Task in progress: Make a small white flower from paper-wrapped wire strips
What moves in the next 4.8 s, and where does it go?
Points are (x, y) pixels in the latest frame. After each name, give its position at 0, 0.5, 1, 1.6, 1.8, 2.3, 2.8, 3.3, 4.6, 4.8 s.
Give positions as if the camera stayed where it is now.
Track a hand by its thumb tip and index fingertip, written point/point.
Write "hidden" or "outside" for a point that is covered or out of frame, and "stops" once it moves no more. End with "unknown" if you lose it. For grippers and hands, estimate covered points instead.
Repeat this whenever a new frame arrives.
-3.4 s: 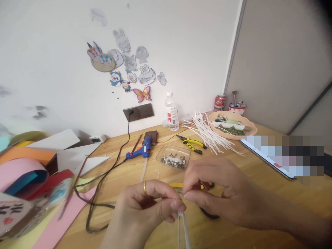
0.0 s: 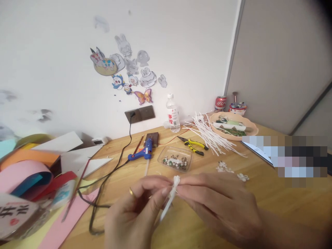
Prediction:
small bundle of white paper-wrapped wire strips: (172, 194) (171, 191) (171, 197) (174, 200) (172, 196) (176, 206) (177, 183) (177, 184) (181, 203) (180, 204)
left hand: (168, 188)/(168, 189) (164, 180)/(164, 185) (164, 179)/(161, 187) (164, 183)/(160, 191) (164, 179)/(161, 186) (173, 179)/(169, 179) (175, 196)/(186, 192) (176, 192)/(181, 196) unknown
right hand: (189, 192)/(181, 193) (190, 189)/(184, 196) (183, 184)/(193, 193) (185, 181)/(191, 187) (183, 178)/(189, 183) (184, 182)/(186, 189) (185, 194)/(183, 201) (190, 194)/(182, 185) (186, 192)/(186, 201) (188, 199)/(182, 203)

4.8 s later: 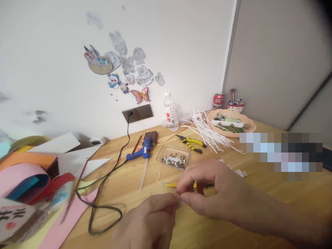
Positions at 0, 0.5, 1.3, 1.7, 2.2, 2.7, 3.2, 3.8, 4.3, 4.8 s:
small bundle of white paper-wrapped wire strips: (178, 203) (180, 205) (173, 195) (176, 187) (178, 187) (169, 187) (159, 180) (160, 181) (162, 184) (168, 201)
black-handled scissors: (201, 199) (201, 199) (201, 199) (201, 199) (201, 199) (201, 199) (201, 199) (200, 195) (202, 188) (199, 188)
right hand: (186, 197)/(180, 202) (185, 190)/(181, 197) (196, 194)/(185, 190) (195, 187)/(190, 189) (187, 174)/(188, 184) (194, 171)/(189, 171) (206, 189)/(203, 189) (208, 198)/(203, 188) (215, 188)/(200, 179) (216, 194)/(206, 166)

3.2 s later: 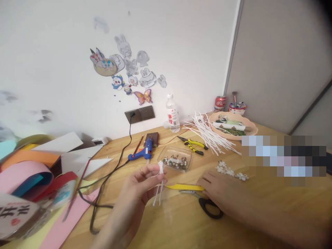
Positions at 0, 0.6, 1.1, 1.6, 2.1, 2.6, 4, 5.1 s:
small bundle of white paper-wrapped wire strips: (161, 181) (162, 182) (164, 184) (171, 202) (170, 202) (170, 201) (168, 199) (172, 202)
black-handled scissors: (203, 199) (202, 197) (204, 189) (203, 188) (202, 186) (202, 185) (209, 173) (203, 182)
left hand: (167, 173)/(163, 169) (167, 172)/(164, 167) (170, 176)/(166, 167) (182, 194)/(173, 182) (178, 193)/(171, 180) (178, 192)/(172, 179) (175, 191)/(173, 177) (177, 195)/(179, 183)
right hand: (207, 191)/(204, 191) (209, 201)/(204, 191) (216, 191)/(201, 181) (217, 196)/(208, 168) (219, 193)/(208, 168) (221, 191)/(207, 170) (221, 173)/(209, 156) (218, 180)/(205, 168)

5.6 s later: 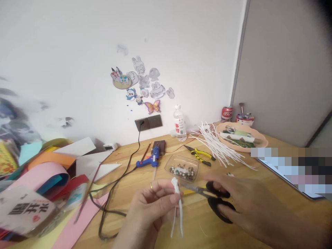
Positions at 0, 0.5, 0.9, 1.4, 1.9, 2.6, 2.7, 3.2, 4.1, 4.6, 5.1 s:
small bundle of white paper-wrapped wire strips: (178, 202) (178, 205) (182, 206) (182, 191) (182, 192) (189, 206) (191, 206) (172, 192) (175, 197) (175, 204) (183, 209)
black-handled scissors: (210, 196) (208, 222) stops
yellow tweezers: (190, 192) (190, 192) (190, 192) (190, 192) (190, 192) (190, 192) (190, 192) (190, 192) (183, 192) (193, 176) (205, 188)
left hand: (185, 194)/(178, 188) (187, 194)/(177, 192) (190, 201)/(177, 195) (190, 197)/(185, 193) (187, 195)/(188, 205) (195, 206)/(196, 215) (197, 207)/(197, 215) (181, 187)/(177, 187) (181, 187)/(176, 181) (184, 196)/(179, 190) (189, 204)/(187, 200)
right hand: (223, 199)/(209, 187) (204, 205)/(200, 208) (186, 187)/(186, 196) (184, 184)/(186, 193) (183, 183)/(186, 194) (190, 199)/(193, 208) (191, 200)/(194, 210) (199, 212)/(199, 215) (190, 198)/(183, 195) (201, 180)/(193, 184) (204, 194)/(196, 196)

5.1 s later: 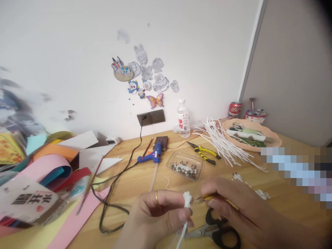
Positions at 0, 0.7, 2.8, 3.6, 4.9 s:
small bundle of white paper-wrapped wire strips: (186, 214) (192, 214) (187, 190) (178, 189) hidden
yellow tweezers: (219, 200) (221, 209) (236, 221) (209, 214) (206, 226)
left hand: (194, 210)/(191, 204) (195, 203)/(189, 203) (202, 208)/(196, 215) (199, 204)/(189, 201) unknown
right hand: (210, 197)/(201, 199) (207, 211)/(204, 205) (197, 223)/(196, 225) (218, 216)/(204, 215) (218, 233)/(209, 231)

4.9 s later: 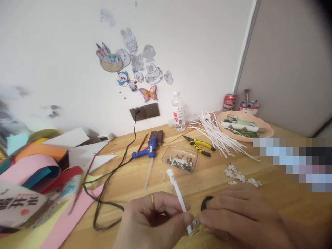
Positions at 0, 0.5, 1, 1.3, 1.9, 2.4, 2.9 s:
small bundle of white paper-wrapped wire strips: hidden (192, 207) (192, 209) (169, 177) (175, 191) (178, 197) (173, 183)
yellow tweezers: (200, 225) (196, 212) (193, 202) (191, 197) (200, 220) (205, 207) (202, 196)
right hand: (213, 226)/(203, 224) (201, 225)/(209, 235) (199, 225)/(193, 221) (211, 204)/(196, 196) (232, 226)/(206, 216) (197, 206)/(211, 225) (198, 202)/(194, 194)

